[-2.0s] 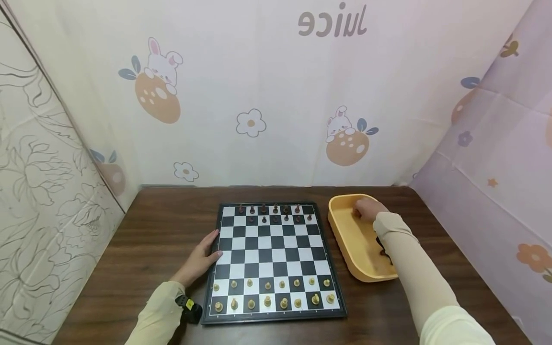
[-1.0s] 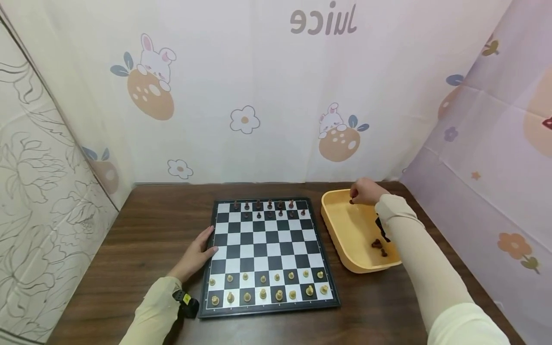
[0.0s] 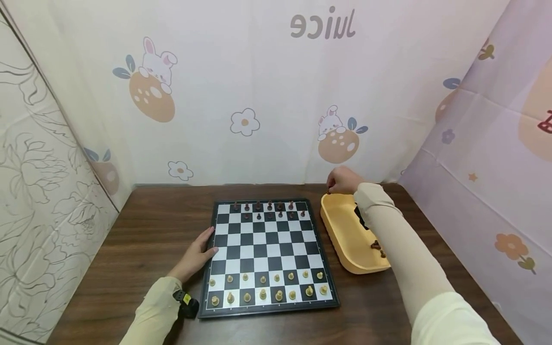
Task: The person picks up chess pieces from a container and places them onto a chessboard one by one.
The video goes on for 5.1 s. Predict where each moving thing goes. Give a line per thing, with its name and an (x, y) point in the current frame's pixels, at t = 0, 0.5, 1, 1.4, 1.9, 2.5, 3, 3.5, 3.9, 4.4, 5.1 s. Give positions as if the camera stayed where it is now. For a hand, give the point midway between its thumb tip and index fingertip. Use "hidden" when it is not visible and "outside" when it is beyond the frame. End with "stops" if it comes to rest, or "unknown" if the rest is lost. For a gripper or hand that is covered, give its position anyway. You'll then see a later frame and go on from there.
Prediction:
dark brown chess rook: (329, 191) (312, 193) (302, 199) (302, 205) stops
right hand: (337, 191) (321, 192) (310, 199) (309, 204) (310, 205) (318, 197) (327, 195) (344, 196) (354, 206) (366, 220) (376, 242)

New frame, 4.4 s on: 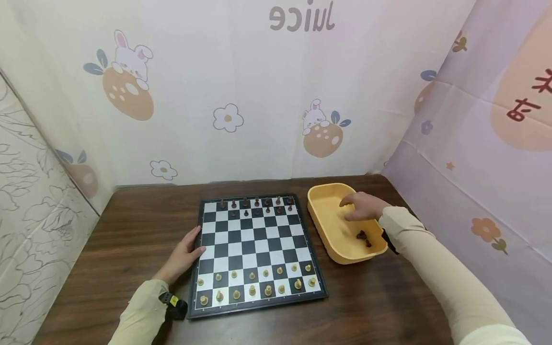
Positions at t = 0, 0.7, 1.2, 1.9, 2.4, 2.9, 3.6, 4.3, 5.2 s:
dark brown chess rook: (360, 236) (357, 235) (356, 235) (356, 234) (352, 227) (340, 215) (318, 202) (290, 195) (256, 193)
right hand: (352, 212) (361, 233) (369, 237) (371, 237) (362, 227) (349, 217) (325, 204) (300, 196) (264, 194)

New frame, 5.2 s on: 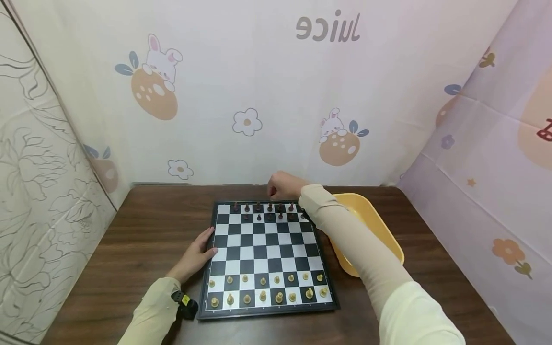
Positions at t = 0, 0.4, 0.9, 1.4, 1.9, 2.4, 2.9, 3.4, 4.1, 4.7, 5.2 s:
dark brown chess rook: (271, 197) (254, 196) (236, 199) (227, 201) (225, 206) stops
right hand: (278, 199) (261, 199) (243, 200) (233, 201) (231, 206) (229, 207) (234, 201) (257, 196) (318, 192) (362, 203) (373, 223)

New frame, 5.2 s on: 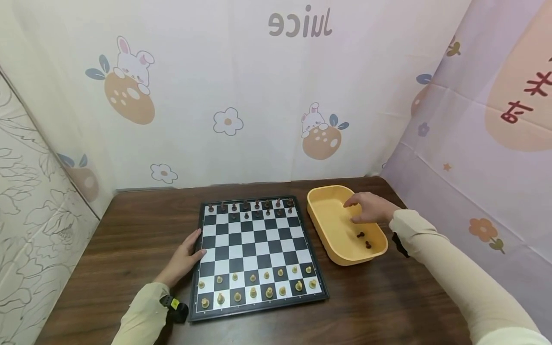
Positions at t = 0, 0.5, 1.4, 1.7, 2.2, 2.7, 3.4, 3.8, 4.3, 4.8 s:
dark brown chess pawn: (361, 235) (361, 235) (358, 236) (359, 236) (356, 230) (347, 220) (324, 205) (307, 198) (288, 192) (267, 195)
right hand: (357, 214) (362, 226) (372, 236) (372, 237) (365, 233) (358, 225) (331, 210) (313, 204) (295, 199) (273, 201)

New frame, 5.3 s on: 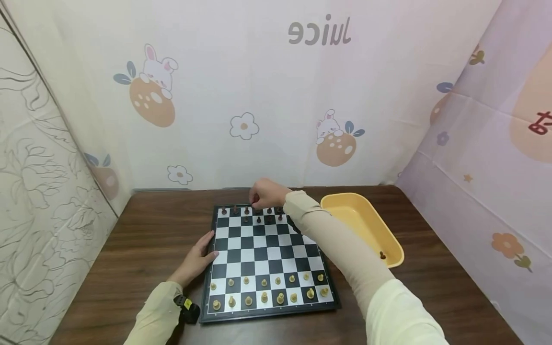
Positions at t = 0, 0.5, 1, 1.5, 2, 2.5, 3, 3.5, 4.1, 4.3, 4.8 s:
dark brown chess pawn: (255, 199) (239, 205) (235, 215) (233, 218) stops
right hand: (260, 206) (244, 210) (241, 218) (239, 221) (245, 218) (271, 214) (314, 210) (349, 218) (366, 237) (371, 241) (387, 251)

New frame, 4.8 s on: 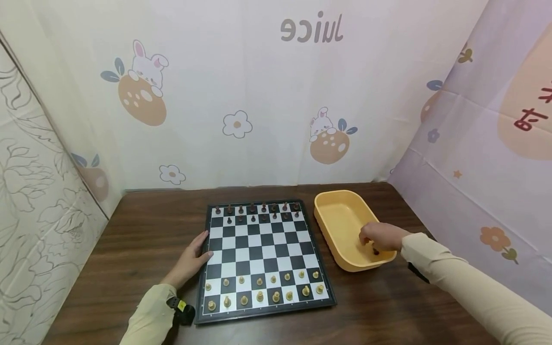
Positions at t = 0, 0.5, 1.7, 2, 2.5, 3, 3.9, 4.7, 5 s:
dark brown chess pawn: (375, 251) (375, 252) (366, 240) (358, 232) (344, 219) (324, 207) (286, 204) (253, 199) (237, 203)
right hand: (380, 247) (386, 251) (380, 243) (369, 236) (352, 224) (334, 212) (295, 209) (265, 204) (250, 205)

